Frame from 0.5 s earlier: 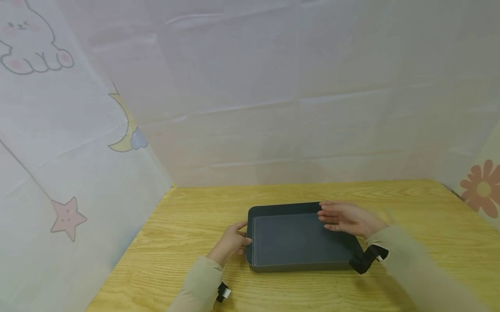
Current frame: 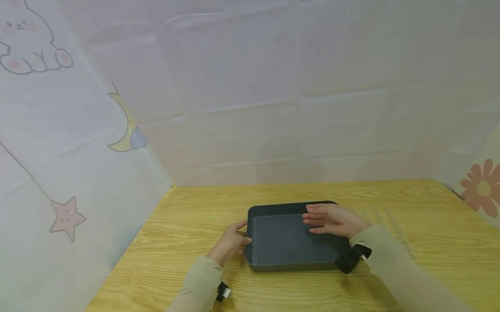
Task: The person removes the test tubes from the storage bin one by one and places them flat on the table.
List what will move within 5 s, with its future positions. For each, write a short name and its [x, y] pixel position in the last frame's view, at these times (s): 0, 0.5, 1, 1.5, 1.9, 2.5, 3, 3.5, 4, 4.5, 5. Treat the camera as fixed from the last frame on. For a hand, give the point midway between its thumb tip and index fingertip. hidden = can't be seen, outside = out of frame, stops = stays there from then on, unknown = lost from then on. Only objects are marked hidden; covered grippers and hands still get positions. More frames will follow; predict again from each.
clear test tube: [255, 240] [255, 240] [255, 240] [255, 240] [255, 240] [255, 240] [255, 240] [255, 240] [262, 233] [275, 230] [284, 230]
right hand: [313, 209] [307, 211] [297, 215] [290, 218] [279, 222] [266, 227] [258, 231] [257, 234] [265, 227] [275, 218] [283, 217]

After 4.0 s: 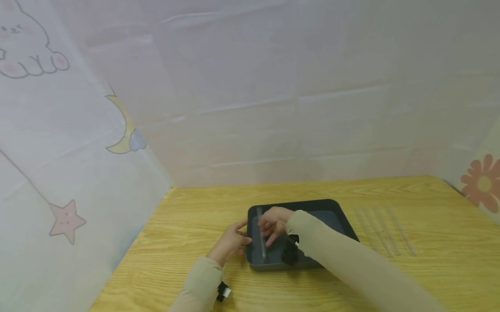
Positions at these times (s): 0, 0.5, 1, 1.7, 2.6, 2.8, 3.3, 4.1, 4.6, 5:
clear test tube: [262, 232] [274, 229] [283, 229] [292, 228] [300, 231] [301, 231] [308, 231] [322, 231] [328, 231] [335, 232]
right hand: [264, 227] [274, 217] [283, 216] [290, 215] [298, 217] [299, 217] [307, 217] [321, 217] [327, 217] [334, 217]

